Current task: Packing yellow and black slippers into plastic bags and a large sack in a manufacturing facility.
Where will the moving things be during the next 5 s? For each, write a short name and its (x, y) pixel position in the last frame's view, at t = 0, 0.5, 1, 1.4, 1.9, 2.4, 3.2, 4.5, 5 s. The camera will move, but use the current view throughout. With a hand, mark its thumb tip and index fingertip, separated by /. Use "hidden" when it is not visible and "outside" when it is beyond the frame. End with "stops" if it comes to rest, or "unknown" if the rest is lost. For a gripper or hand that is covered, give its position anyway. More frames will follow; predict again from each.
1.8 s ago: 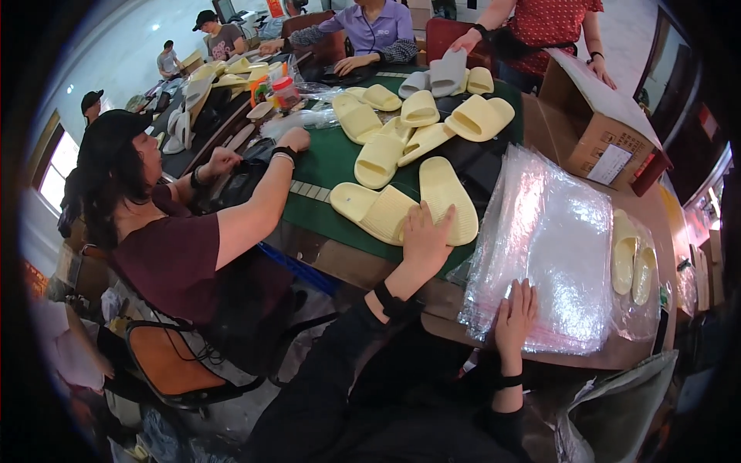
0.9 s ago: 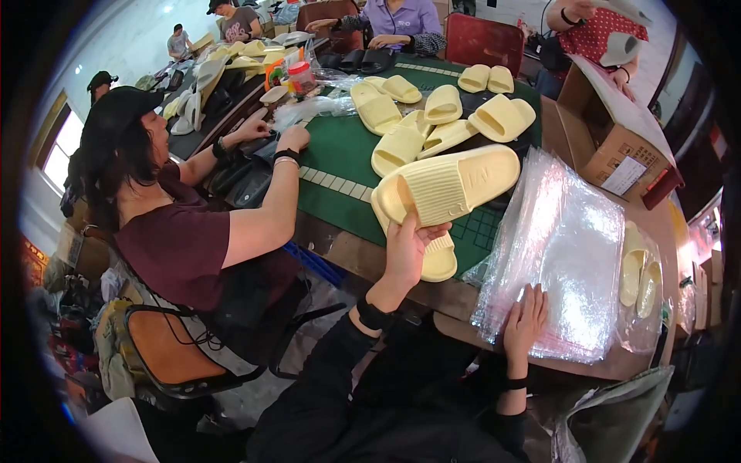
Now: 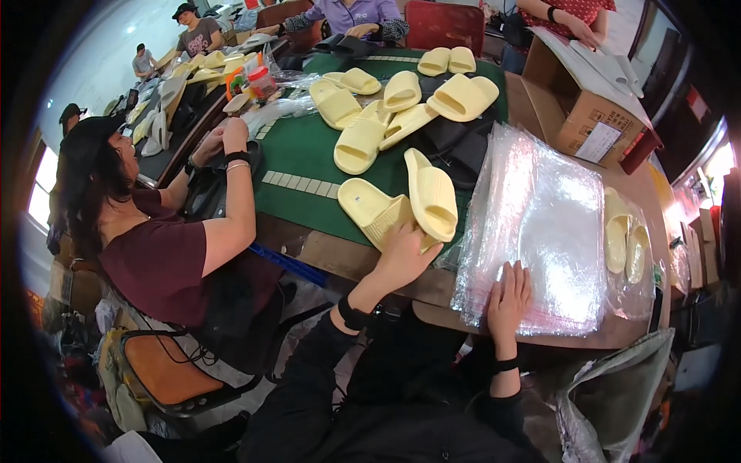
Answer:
yellow slipper: (431, 194) (442, 205) (442, 205) (442, 205) (447, 207) (433, 193) (439, 214) (441, 173) (518, 194)
yellow slipper: (380, 215) (372, 230) (369, 238) (373, 231) (373, 231) (373, 231) (373, 231) (446, 241) (566, 231)
left hand: (440, 245)/(435, 224) (420, 238)/(409, 202) (387, 253)/(398, 226) (401, 240)/(406, 200) (454, 263)/(437, 216) (441, 226)/(414, 206) (445, 287)/(455, 271) (443, 210)/(437, 196) (566, 238)/(544, 209)
right hand: (498, 285)/(510, 265) (498, 286)/(509, 265) (500, 285)/(509, 265) (499, 284)/(510, 265) (497, 286)/(508, 265) (498, 285)/(507, 265) (499, 285)/(510, 264) (500, 283)/(510, 264) (486, 297)/(494, 285)

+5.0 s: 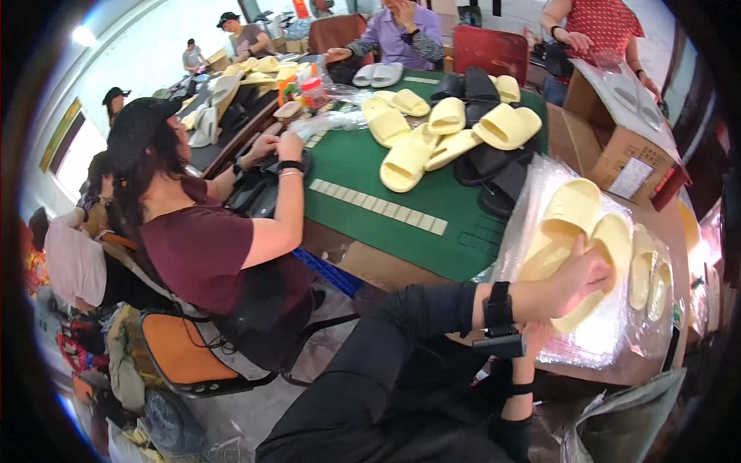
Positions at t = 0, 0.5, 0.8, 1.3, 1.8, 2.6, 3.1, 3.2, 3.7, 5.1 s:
yellow slipper: (560, 227) (551, 250) (551, 250) (552, 252) (561, 367) (565, 341) (586, 269) (581, 263) (569, 258) (569, 256)
yellow slipper: (600, 266) (579, 282) (579, 282) (586, 280) (585, 325) (600, 334) (616, 289) (615, 281) (598, 275) (598, 281)
clear plastic bag: hidden hidden hidden (568, 293) (571, 275) (580, 266) (584, 275) (587, 271) (581, 278) (577, 277)
left hand: (599, 272)/(582, 244) (538, 311)/(543, 310) (514, 340)/(527, 330) (516, 338)/(534, 324) (524, 330)/(542, 316) (545, 309)/(563, 297) (553, 343)/(578, 338) (546, 334)/(570, 315) (519, 316)/(529, 286) (519, 318)/(531, 300)
right hand: (516, 326)/(525, 316) (528, 326)/(533, 317) (559, 328)/(567, 310) (561, 258)/(574, 248) (568, 386)/(570, 359) (567, 360)/(575, 354) (583, 300)/(595, 288) (577, 284)/(593, 272) (566, 288)/(585, 267) (541, 338)/(546, 338)

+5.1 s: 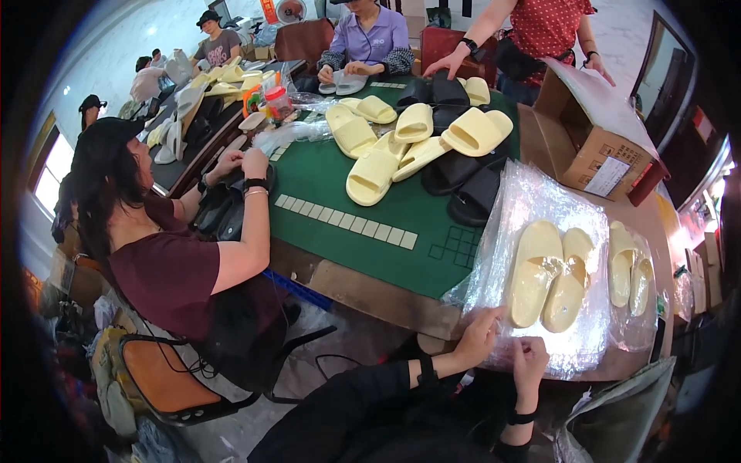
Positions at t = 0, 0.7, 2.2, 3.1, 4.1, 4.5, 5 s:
yellow slipper: (534, 272) (534, 272) (534, 272) (589, 272) (617, 255) stops
yellow slipper: (570, 280) (570, 280) (570, 280) (609, 286) (644, 275) stops
clear plastic bag: (549, 278) (550, 279) (554, 282) (597, 285) (631, 277) stops
stack of clear plastic bags: (536, 269) (536, 269) (536, 269) (536, 269) (550, 278) (546, 278) (555, 279)
left hand: (492, 325)/(502, 306) (495, 326)/(509, 313) (497, 331)/(511, 316) (511, 346)/(528, 323) (502, 258)/(490, 214) (482, 251)/(476, 208) (490, 251)/(480, 214)
right hand: (517, 341)/(522, 341) (518, 332)/(525, 310) (501, 353)/(517, 334) (625, 318)/(631, 305) (570, 319)/(583, 298) (542, 333)/(554, 310) (500, 330)/(514, 304)

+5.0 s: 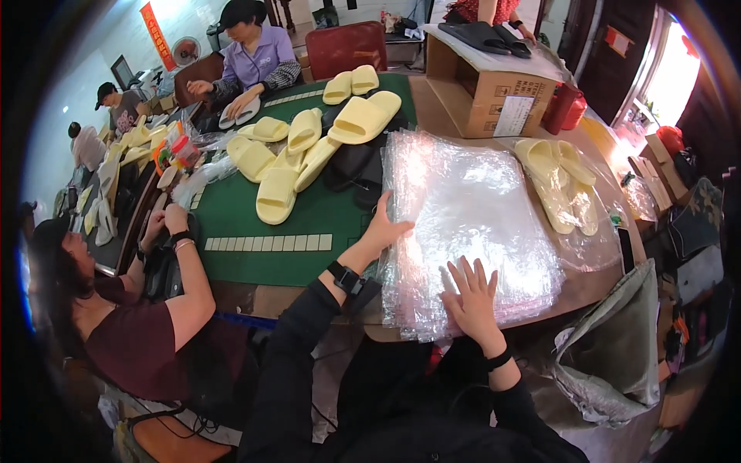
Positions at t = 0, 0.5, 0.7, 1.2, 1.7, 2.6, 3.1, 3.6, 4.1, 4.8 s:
pair of black slippers: (357, 168) (355, 169) (358, 164) (343, 75) (515, 158) (475, 260) (470, 263) (471, 262) (504, 245) (480, 319)
stack of clear plastic bags: (469, 231) (459, 228) (451, 235) stops
left hand: (409, 225)/(390, 194) (368, 188)/(355, 191) (352, 172)/(354, 175) (305, 110)/(310, 108) (431, 159)/(439, 145) (430, 242)/(434, 245) (427, 247)/(429, 252) (431, 248)/(432, 254) (464, 321)/(468, 306) (463, 315)/(469, 282)

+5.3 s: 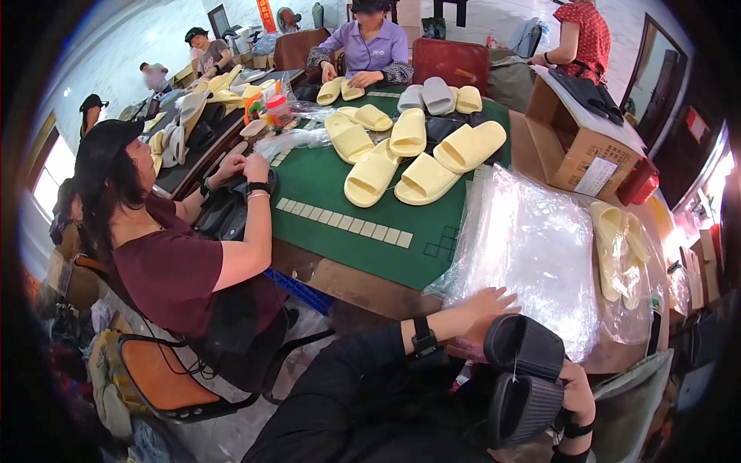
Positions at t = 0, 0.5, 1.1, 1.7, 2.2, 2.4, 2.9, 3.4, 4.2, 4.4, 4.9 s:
pair of black slippers: (526, 379) (517, 380) (517, 385) (518, 381) (524, 362) (535, 350) (552, 338) (558, 316) (553, 314) (536, 312) (544, 272)
clear plastic bag: (533, 257) (531, 254) (529, 254) (530, 253) (533, 254) (536, 257) (538, 262) (548, 259) (550, 280) (538, 292) (544, 281)
left hand: (491, 341)/(521, 308) (492, 330)/(516, 304) (489, 313)/(498, 303) (498, 286)/(499, 281) (501, 283)/(500, 279) (511, 302)/(515, 295) (529, 319)/(530, 314) (540, 352)/(540, 349) (538, 308)/(519, 266) (526, 295)/(525, 287) (520, 303)/(525, 309)
right hand: (538, 393)/(536, 370) (531, 394)/(528, 376) (530, 402)/(528, 387) (528, 398)/(526, 380) (531, 379)/(533, 358) (550, 370)/(550, 360) (559, 363)/(563, 358) (564, 345)/(575, 325) (571, 318)/(577, 301) (559, 326)/(565, 312) (553, 286)/(565, 273)

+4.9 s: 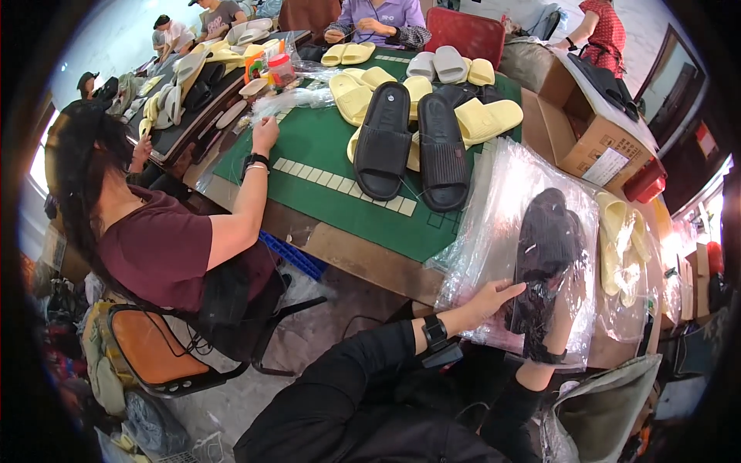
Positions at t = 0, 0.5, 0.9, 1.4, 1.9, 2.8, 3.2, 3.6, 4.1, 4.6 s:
pair of black slippers: (546, 257) (533, 256) (531, 247) (528, 246) (530, 246) stops
clear plastic bag: (546, 266) (525, 259) (518, 250) (524, 255) (524, 254) (526, 252) (526, 250) (530, 260) (524, 259) (522, 260)
left hand: (520, 286)/(524, 292) (491, 258)/(514, 270) (497, 302)/(506, 289) (484, 273)/(508, 288) (495, 294)/(497, 297) (506, 296)/(506, 305) (506, 292)/(512, 297) (506, 295)/(511, 303) (494, 289)/(493, 298) (491, 289)/(498, 291)
right hand: (554, 272)/(567, 261) (517, 323)/(530, 294) (497, 293)/(519, 270) (505, 319)/(532, 291) (515, 321)/(537, 295) (505, 305)/(508, 300) (503, 306)/(509, 299) (488, 371)/(484, 372) outside outside

